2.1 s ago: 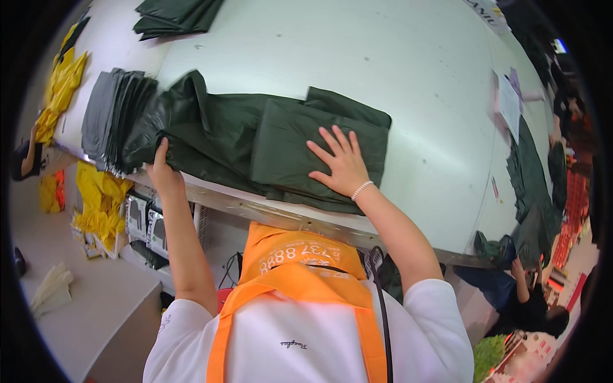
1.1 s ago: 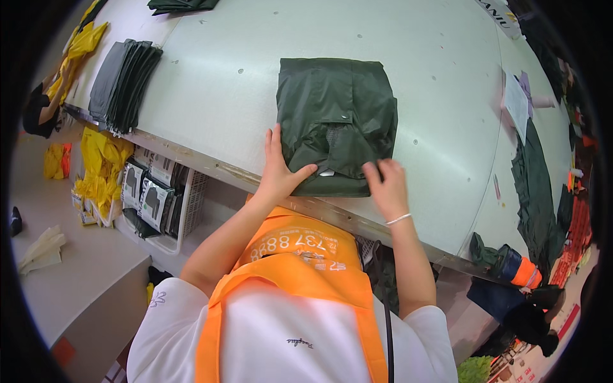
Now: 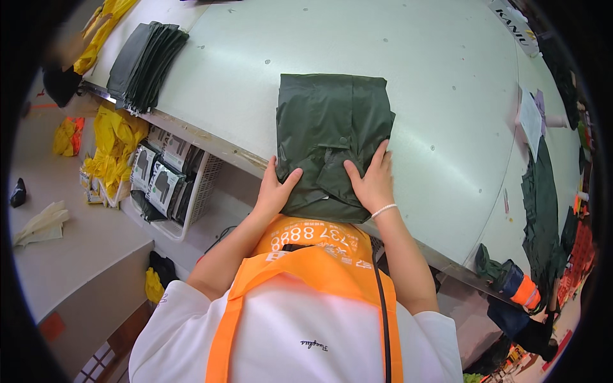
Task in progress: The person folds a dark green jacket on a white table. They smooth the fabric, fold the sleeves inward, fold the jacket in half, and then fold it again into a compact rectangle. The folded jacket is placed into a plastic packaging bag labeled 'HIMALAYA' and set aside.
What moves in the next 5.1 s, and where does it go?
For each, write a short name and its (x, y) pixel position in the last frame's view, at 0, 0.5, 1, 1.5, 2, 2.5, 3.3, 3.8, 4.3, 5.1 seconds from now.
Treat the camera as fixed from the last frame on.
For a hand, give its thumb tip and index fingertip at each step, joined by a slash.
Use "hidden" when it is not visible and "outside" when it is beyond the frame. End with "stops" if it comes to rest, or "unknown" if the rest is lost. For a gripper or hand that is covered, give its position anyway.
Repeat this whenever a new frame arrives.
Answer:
dark green jacket: (332, 144) (325, 148) (302, 92) (277, 84) (277, 86) (358, 111) (264, 160) (285, 124) (299, 119) (277, 177)
green HIMALAYA packaging bag: hidden hidden hidden hidden (131, 58) (226, 67) (271, 69) (291, 54) (273, 36) (278, 68)
left hand: (300, 172)/(274, 158) (293, 171)/(276, 165) (291, 131)/(281, 124) (204, 92)/(208, 91) (150, 63)/(149, 58) (254, 112)/(259, 103) (277, 97)/(280, 94) (257, 114)/(265, 104) (225, 88)/(231, 79) (295, 147)/(301, 142)
right hand: (348, 159)/(390, 138) (332, 159)/(384, 135) (271, 130)/(306, 85) (273, 123)/(272, 83) (272, 124)/(273, 84) (350, 128)/(361, 122) (281, 205)/(275, 168) (283, 138)/(297, 115) (293, 130)/(306, 104) (283, 134)/(295, 124)

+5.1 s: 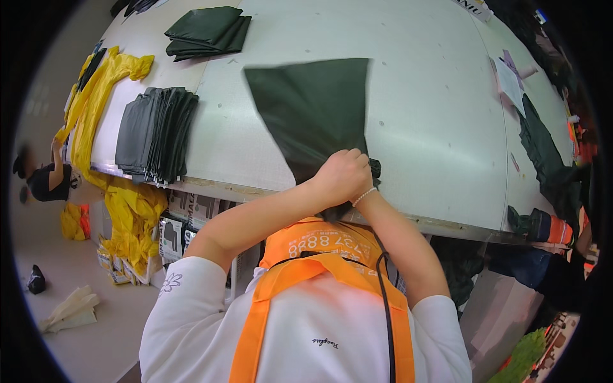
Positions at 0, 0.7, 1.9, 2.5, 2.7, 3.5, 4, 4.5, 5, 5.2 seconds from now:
dark green jacket: (337, 211) hidden (348, 109) (360, 99) hidden hidden hidden hidden hidden hidden
green HIMALAYA packaging bag: (314, 113) (374, 120) (334, 117) (347, 113) (342, 114) (347, 119) (343, 110) (346, 120) (348, 121) (368, 139)
left hand: (356, 179)/(361, 173) (308, 169)/(331, 141) (327, 115)/(330, 101) (337, 148)/(364, 105) (331, 134)/(368, 99) (343, 146)/(370, 105) (344, 147)/(378, 128) (353, 169)/(379, 157) (379, 154)/(393, 133) (403, 187)/(417, 173)
right hand: (331, 171)/(338, 160) (375, 120)/(384, 110) (345, 160)/(336, 158) (350, 158)/(340, 155) (347, 162)/(337, 161) (372, 162)/(378, 151) (376, 164)/(384, 161) (363, 197)/(360, 184) (363, 186)/(362, 184) (392, 202)/(392, 201)

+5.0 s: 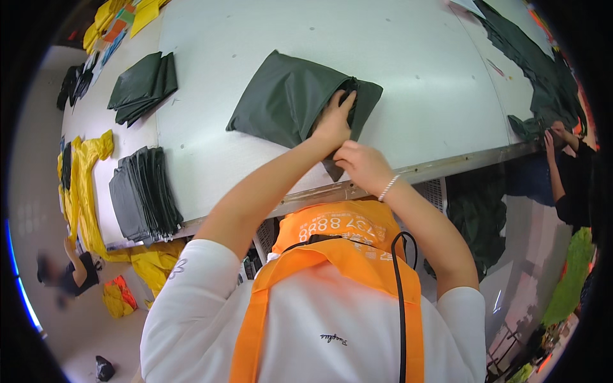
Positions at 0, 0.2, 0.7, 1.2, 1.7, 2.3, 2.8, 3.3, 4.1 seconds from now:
green HIMALAYA packaging bag: (299, 105) (325, 114) (330, 121) (327, 158) (325, 156) (319, 159) (320, 152) (328, 155) (330, 149)
left hand: (348, 122)/(352, 95) (380, 147)/(391, 126) (378, 108)/(384, 89) (369, 135)/(370, 108) (367, 132)/(362, 120) (354, 144)/(350, 117) (359, 150)/(360, 121) (353, 114)/(345, 107) (346, 100)/(343, 105)
right hand: (341, 163)/(339, 161) (378, 166)/(378, 165) (390, 149)/(392, 140) (382, 116)/(382, 115) (370, 115)/(371, 113) (351, 128)/(353, 129) (361, 124)/(363, 123) (359, 102)/(355, 101) (372, 134)/(373, 134)

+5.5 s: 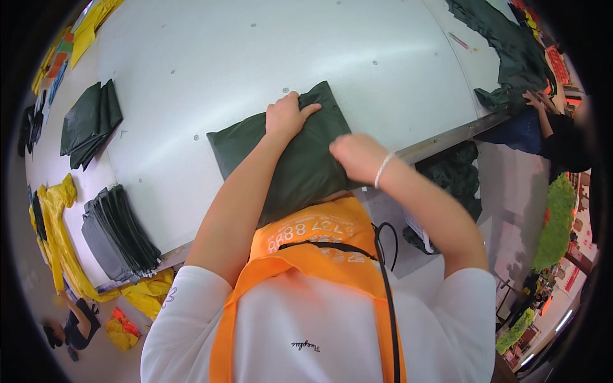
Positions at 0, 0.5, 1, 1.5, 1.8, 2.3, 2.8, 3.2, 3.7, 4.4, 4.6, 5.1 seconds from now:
green HIMALAYA packaging bag: (287, 156) (297, 146) (325, 140) (258, 274) (261, 303) (240, 315) (239, 317) (250, 311) (248, 309) (244, 312) (237, 314) (239, 317)
green packaged jacket bag: hidden hidden hidden (224, 311) (224, 311) (224, 311) (224, 311) (224, 311) (224, 324) (214, 311) (211, 316) (211, 316)
left hand: (319, 106)/(295, 106) (336, 105)/(314, 97) (285, 169)/(258, 161) (278, 301)/(272, 303) (285, 317)/(290, 313) (262, 325)/(268, 320) (256, 327)/(257, 323) (257, 316)/(253, 327) (223, 335)/(224, 338) (220, 321)/(223, 325) (228, 317)/(221, 323) (276, 254)/(255, 247)
right hand: (346, 159)/(343, 158) (358, 189)/(354, 182) (377, 146)/(384, 137) (278, 265)/(249, 237) (258, 308)/(236, 289) (261, 320)/(248, 321) (258, 322)/(252, 327) (265, 318)/(251, 309) (264, 311)/(248, 303) (258, 315)/(244, 306) (249, 313)/(242, 299) (366, 220)/(366, 220)

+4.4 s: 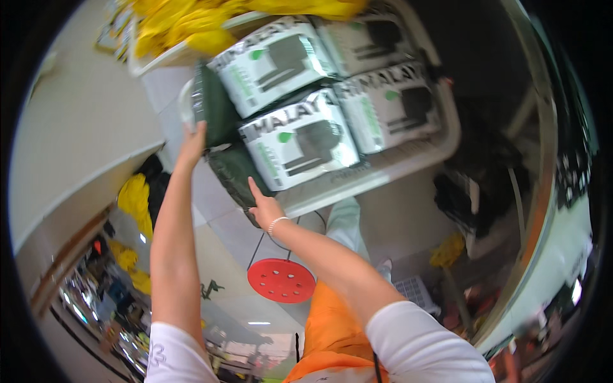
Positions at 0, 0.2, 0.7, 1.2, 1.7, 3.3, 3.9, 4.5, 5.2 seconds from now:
dark green hooded jacket with mesh lining: hidden hidden hidden (385, 324) (392, 327) (388, 381) outside outside outside
left hand: (199, 126)/(184, 127) (244, 169)/(219, 152) (468, 316)/(494, 314) (472, 342)/(490, 336) (473, 344)/(489, 337) (472, 334)/(488, 330) outside outside outside
right hand: (251, 214)/(257, 179) (266, 210)/(284, 182) (403, 307)/(400, 305) (389, 327)/(388, 327) (408, 330)/(407, 325) outside outside outside (457, 380)/(471, 379)

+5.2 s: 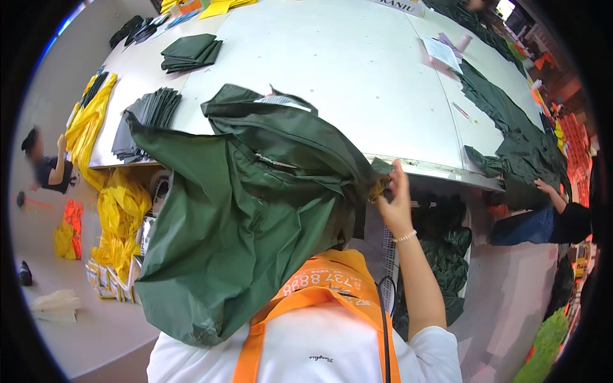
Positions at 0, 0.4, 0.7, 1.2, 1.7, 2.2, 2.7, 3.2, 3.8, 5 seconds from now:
dark green hooded jacket with mesh lining: (259, 201) (250, 194) (287, 234) (332, 94) (331, 122) (316, 101) (311, 112) (321, 95) (327, 91) (318, 87)
left hand: (180, 155)/(189, 132) (176, 131)/(186, 118) (123, 181)/(130, 177) (240, 39)/(233, 48) (277, 83)/(258, 86) (264, 70)/(253, 71) (302, 135)/(303, 144) (323, 99)/(327, 108) (281, 83)/(277, 63) (310, 101)/(305, 86)
right hand: (374, 196)/(387, 166) (418, 173)/(413, 163) (477, 224)/(477, 214) (419, 51)/(419, 53) (376, 79)/(380, 83) (382, 81)/(384, 88) (364, 96)/(365, 101) (332, 97)/(331, 102) (377, 107)/(369, 98) (352, 85)/(356, 77)

